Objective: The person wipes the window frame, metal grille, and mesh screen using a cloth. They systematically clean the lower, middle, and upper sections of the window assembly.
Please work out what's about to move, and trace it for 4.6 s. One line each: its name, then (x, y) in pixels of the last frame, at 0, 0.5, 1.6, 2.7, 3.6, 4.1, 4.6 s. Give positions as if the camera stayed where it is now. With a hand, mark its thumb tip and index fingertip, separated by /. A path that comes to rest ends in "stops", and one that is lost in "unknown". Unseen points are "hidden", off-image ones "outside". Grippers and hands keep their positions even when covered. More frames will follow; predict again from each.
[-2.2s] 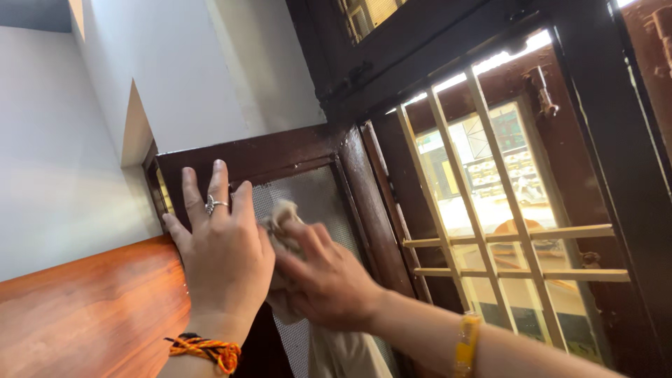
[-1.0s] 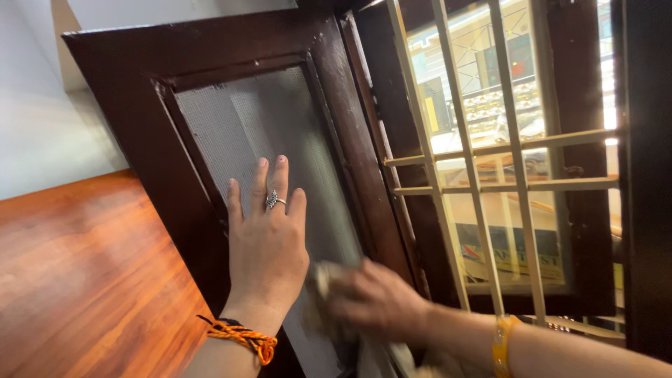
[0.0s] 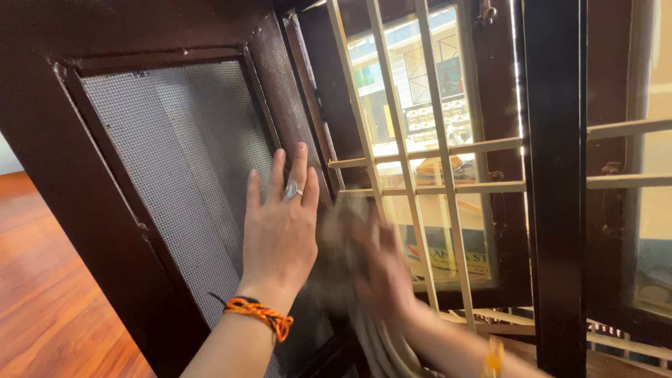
beige cleaning cloth: (344, 268) (381, 323) (491, 358) (589, 317) (591, 286) (559, 202) (537, 235)
left hand: (302, 209)/(309, 165) (347, 223)/(346, 184) (435, 259)/(439, 242) (508, 282)/(508, 258) (555, 223)/(540, 207) (540, 126)/(530, 79) (509, 185)/(498, 147)
right hand: (360, 269)/(353, 222) (373, 283)/(365, 246) (491, 342)/(491, 324) (571, 278)/(563, 248) (549, 222)/(548, 178) (525, 127)/(520, 100) (515, 200)/(505, 169)

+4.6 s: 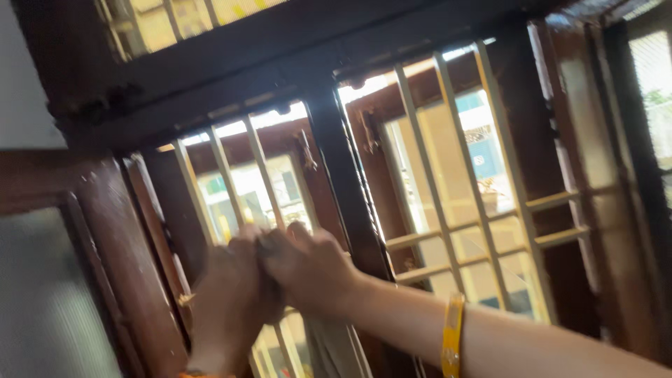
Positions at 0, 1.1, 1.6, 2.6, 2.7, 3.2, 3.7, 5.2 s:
beige cleaning cloth: (299, 310) (235, 249) (250, 345) (395, 317) (411, 296) (441, 340) (430, 196) (218, 39)
left hand: (268, 264)/(250, 228) (165, 256)/(147, 202) (174, 248)/(175, 230) (381, 267)/(366, 227) (430, 261)/(407, 214) outside/(478, 355) (393, 169)/(345, 146) outside
right hand: (273, 278)/(260, 249) (177, 210)/(150, 212) (211, 279)/(197, 258) (372, 263)/(374, 240) (392, 252)/(401, 215) outside/(456, 340) (355, 197)/(342, 166) (165, 61)/(114, 28)

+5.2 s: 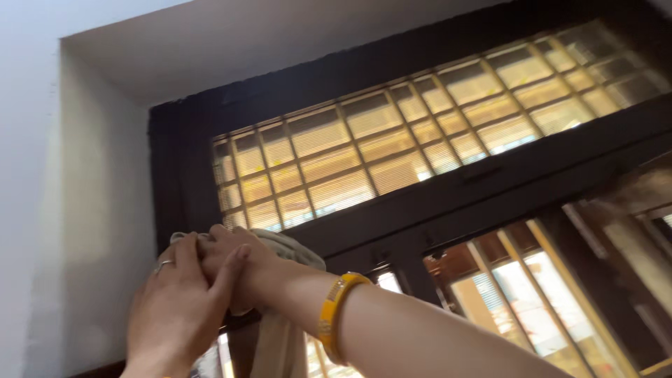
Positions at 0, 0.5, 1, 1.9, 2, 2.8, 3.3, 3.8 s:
beige cleaning cloth: (275, 278) (328, 163) (257, 203) (352, 97) (349, 92) (259, 93) (169, 147) (201, 306)
left hand: (242, 246)/(194, 234) (257, 255)/(213, 244) (338, 267)/(288, 233) (294, 157)/(277, 161) (278, 164)/(252, 158) (224, 214)/(166, 181) (120, 194)/(96, 184) (153, 212)/(145, 197)
right hand: (224, 294)/(192, 269) (304, 171)/(302, 144) (254, 168)/(241, 135) (323, 100)/(368, 59) (321, 88)/(366, 78) (251, 116)/(273, 94) (169, 157)/(181, 117) (208, 272)/(205, 249)

